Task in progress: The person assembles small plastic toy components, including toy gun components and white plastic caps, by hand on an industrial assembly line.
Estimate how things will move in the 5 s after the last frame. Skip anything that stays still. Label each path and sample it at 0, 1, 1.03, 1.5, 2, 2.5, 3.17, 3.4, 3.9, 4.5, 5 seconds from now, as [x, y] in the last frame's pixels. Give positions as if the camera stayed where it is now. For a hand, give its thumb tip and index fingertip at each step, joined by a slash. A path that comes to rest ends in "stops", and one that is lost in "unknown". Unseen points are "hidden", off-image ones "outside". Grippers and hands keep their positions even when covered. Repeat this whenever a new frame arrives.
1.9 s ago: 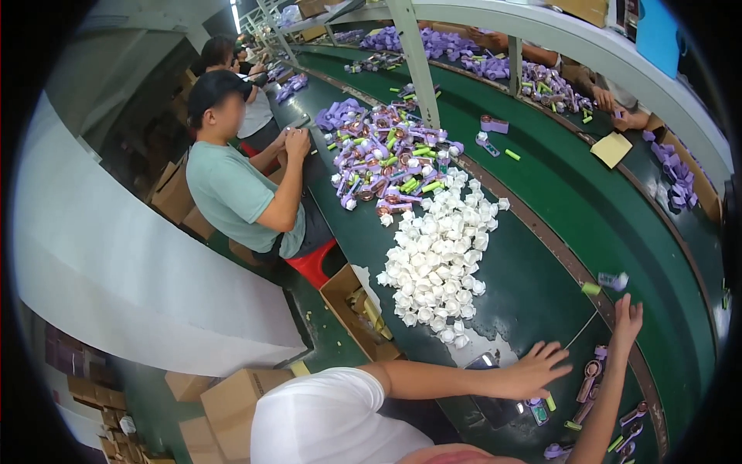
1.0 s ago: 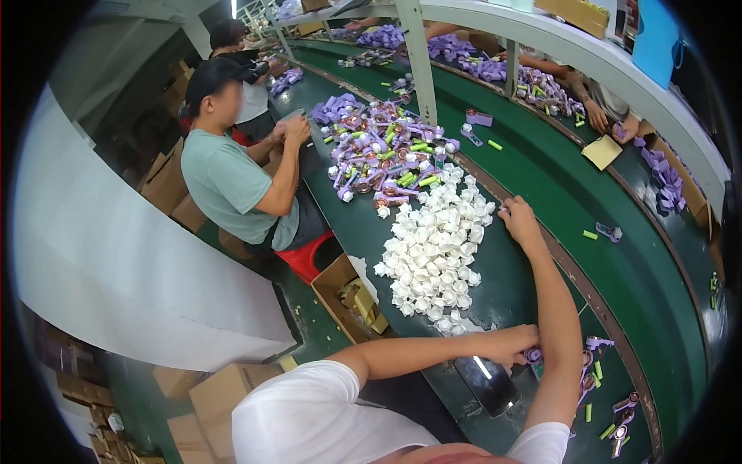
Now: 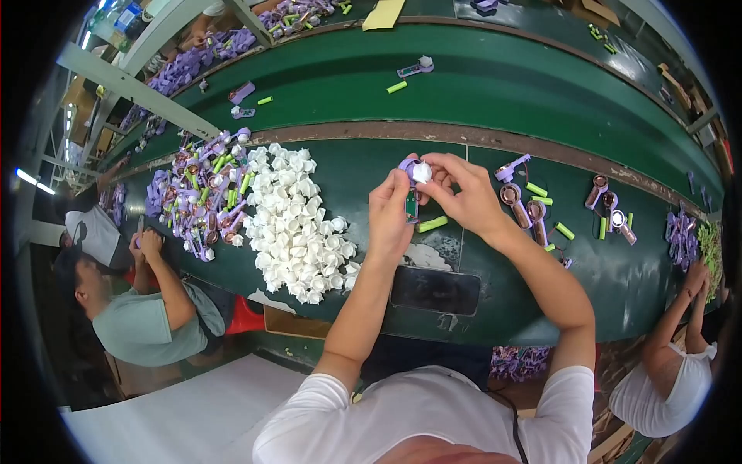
purple mini fan body with battery: [410, 186] [397, 186] [413, 167] [307, 103] stops
white plastic fan blade cap: [422, 173] [410, 175] [424, 154] [315, 102] stops
purple mini fan body with battery: [514, 203] [514, 203] [514, 203] [514, 203] [514, 203] [528, 199] [454, 206] [455, 192] [444, 185] [482, 230] [478, 221]
white plastic fan blade cap: hidden hidden hidden [310, 159] [381, 175] [587, 231] [509, 244] [490, 241] [497, 224] [500, 214] [491, 222]
left hand: [401, 169]/[419, 164] [438, 182]/[414, 166] [436, 179]/[405, 162] [455, 290]/[455, 271] [425, 244]/[420, 233] [537, 209]/[534, 192] [457, 193]/[448, 173] [454, 179]/[447, 160] [457, 193]/[449, 157] [480, 219]/[490, 197] [475, 209]/[487, 198]
right hand: [422, 189]/[423, 164] [448, 158]/[443, 158] [449, 147]/[445, 152] [325, 172]/[311, 161] [383, 177]/[379, 169] [583, 233]/[590, 220] [508, 253]/[512, 238] [489, 250]/[492, 234] [494, 235]/[499, 216] [499, 225]/[502, 206] [487, 234]/[494, 217]

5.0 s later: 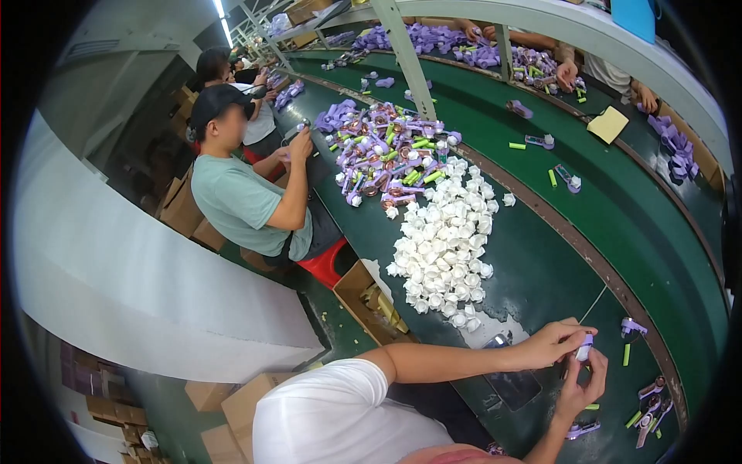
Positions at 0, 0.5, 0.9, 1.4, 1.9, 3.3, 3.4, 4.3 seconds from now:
purple mini fan body with battery: [582, 345] [567, 345] [555, 349] [619, 240] [657, 227] stops
white plastic fan blade cap: [583, 353] [576, 349] [568, 352] [632, 229] hidden hidden hidden hidden
purple mini fan body with battery: [605, 377] [605, 377] [605, 377] [605, 377] hidden [562, 291] [567, 294] [568, 309]
white plastic fan blade cap: [509, 200] [509, 200] [509, 200] [509, 200] [512, 205] [586, 287] [591, 293] [577, 318]
left hand: [583, 335]/[593, 334] [576, 355]/[577, 339] [568, 359]/[568, 345] [534, 326]/[537, 300] [532, 374]/[554, 353] [565, 291]/[572, 280] [567, 305]/[574, 285] [572, 326]/[579, 302]
right hand: [574, 359]/[588, 351] [568, 360]/[583, 352] [570, 355]/[579, 335] [608, 258]/[621, 252] [498, 209]/[505, 201] [578, 295]/[590, 277] [581, 301]/[593, 283] [575, 329]/[585, 311]

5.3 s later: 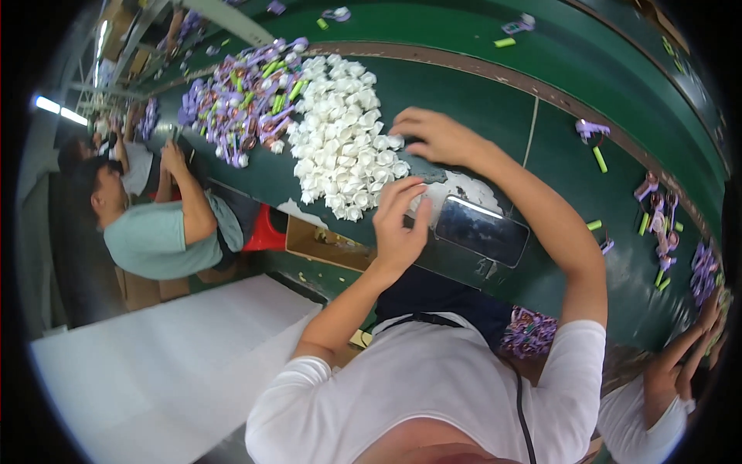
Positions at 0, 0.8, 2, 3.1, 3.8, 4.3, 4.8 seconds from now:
purple mini fan body with battery: [591, 130] [594, 126] [573, 172] [605, 170] [554, 86] [583, 73] [624, 57]
white plastic fan blade cap: [395, 142] [549, 231] [556, 162] [536, 158] [561, 70] hidden hidden
white plastic fan blade cap: hidden hidden hidden hidden hidden [402, 170] [474, 142]
left hand: [427, 201]/[424, 186] [574, 130]/[582, 112] [549, 181]/[547, 125] [548, 175]/[537, 135] [506, 145]/[489, 114] [412, 215]/[419, 200] [550, 257]/[562, 241]
right hand: [412, 144]/[399, 127] [540, 241]/[555, 218] [548, 177]/[566, 156] [537, 178]/[551, 159] [564, 84]/[565, 79] [414, 173]/[409, 161] [482, 156]/[481, 140]

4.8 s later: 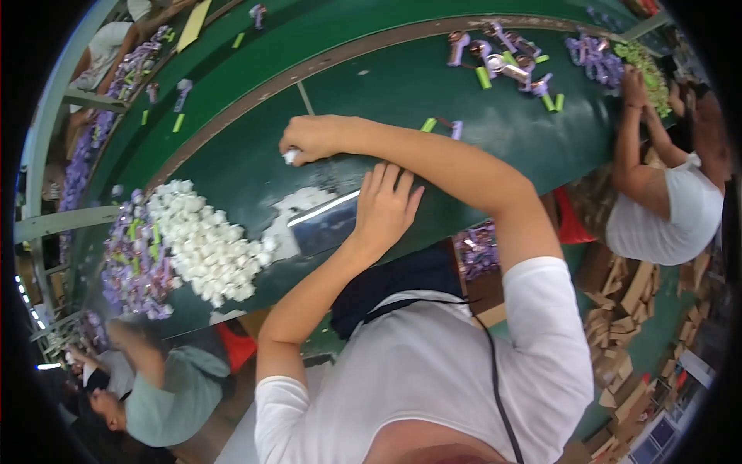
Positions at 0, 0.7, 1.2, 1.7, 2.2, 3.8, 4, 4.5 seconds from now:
purple mini fan body with battery: [456, 130] [388, 138] [369, 127] [348, 127] [347, 141] [262, 29] stops
white plastic fan blade cap: [291, 155] [495, 129] [410, 104] [365, 132] [352, 147] [279, 8] stops
purple mini fan body with battery: [457, 48] [457, 48] [457, 48] [457, 48] [457, 48] [457, 48] [464, 46] [357, 91]
white plastic fan blade cap: hidden hidden hidden hidden hidden [497, 131] [557, 71] [508, 32]
left hand: [415, 188]/[410, 167] [378, 140]/[378, 120] [374, 123]/[376, 110] [360, 154]/[354, 117] [358, 157]/[343, 132] [454, 47]/[437, 38] [462, 46]/[455, 30] [348, 80]/[353, 65]
right hand: [298, 162]/[290, 151] [494, 137]/[492, 122] [411, 123]/[410, 98] [373, 149]/[367, 123] [364, 154]/[351, 119] [504, 142]/[510, 128] [555, 77]/[563, 69] [507, 33]/[512, 30]

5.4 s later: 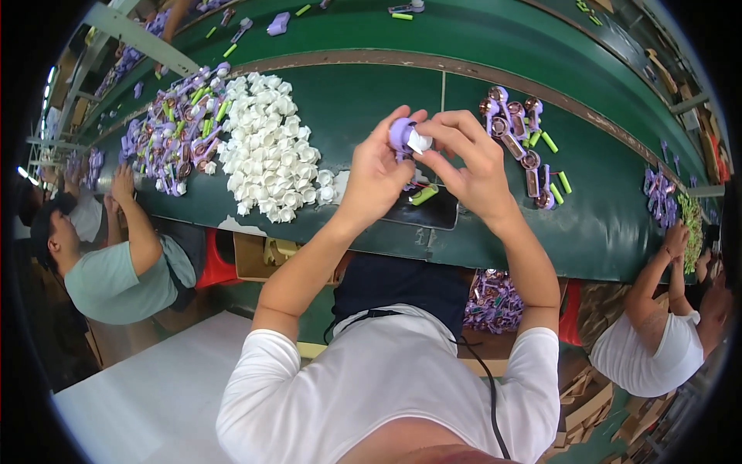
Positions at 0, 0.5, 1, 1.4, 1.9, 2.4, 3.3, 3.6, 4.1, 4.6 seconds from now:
purple mini fan body with battery: [401, 138] [365, 155] [366, 147] [367, 144] [367, 157] [369, 163] outside stops
white plastic fan blade cap: [420, 142] [403, 163] [406, 160] [398, 161] [400, 165] [394, 172] [434, 2] stops
purple mini fan body with battery: hidden hidden hidden hidden hidden hidden [496, 103] [496, 103] [487, 98] [405, 72]
white plastic fan blade cap: hidden hidden hidden hidden hidden hidden [326, 185] [388, 148] [405, 152] [454, 132]
purple mini fan body with battery: hidden hidden hidden hidden hidden hidden hidden [488, 118] [479, 118] [422, 99]
left hand: [413, 164]/[407, 108] [416, 174]/[398, 134] [384, 159]/[388, 136] [377, 156]/[384, 148] [405, 180]/[382, 146] [399, 187]/[381, 159] [344, 214]/[338, 202] [357, 185]/[354, 173] [484, 107]/[466, 98] [400, 55]/[409, 45]
right hand: [422, 157]/[422, 131] [410, 174]/[405, 153] [399, 178]/[409, 151] [399, 176]/[403, 152] [398, 176]/[400, 156] [398, 178]/[399, 141] [341, 186]/[328, 176] [383, 146]/[393, 149] [407, 158]/[405, 139] [456, 144]/[455, 123]

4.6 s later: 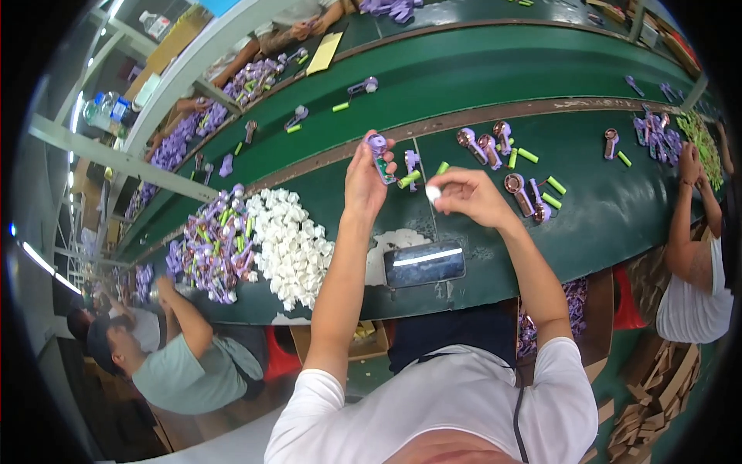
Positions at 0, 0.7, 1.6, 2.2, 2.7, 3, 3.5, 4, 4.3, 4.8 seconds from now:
purple mini fan body with battery: [379, 157] [402, 199] [382, 135] [349, 97] [347, 97] [350, 97] [433, 115] [432, 135] [427, 138] [412, 144]
white plastic fan blade cap: [434, 194] [412, 196] [391, 127] [352, 87] [350, 89] [350, 91] hidden hidden hidden hidden
purple mini fan body with battery: [412, 168] [412, 168] [412, 168] [422, 171] [410, 190] [410, 190] hidden hidden hidden hidden
left hand: [368, 145]/[373, 132] [416, 208]/[414, 188] [369, 208]/[348, 200] [422, 174]/[413, 172] [351, 105]/[343, 108] [349, 110]/[345, 112] [419, 139]/[437, 139] [425, 169]/[444, 171] [422, 173]/[441, 166] [401, 179]/[401, 163]
right hand: [437, 204]/[430, 186] [416, 210]/[409, 188] [405, 128]/[413, 123] [446, 173]/[447, 160] [445, 203]/[444, 192] [443, 201]/[441, 189] [441, 144]/[437, 128] [437, 166]/[431, 152] [432, 168]/[426, 154] [425, 170]/[422, 157]

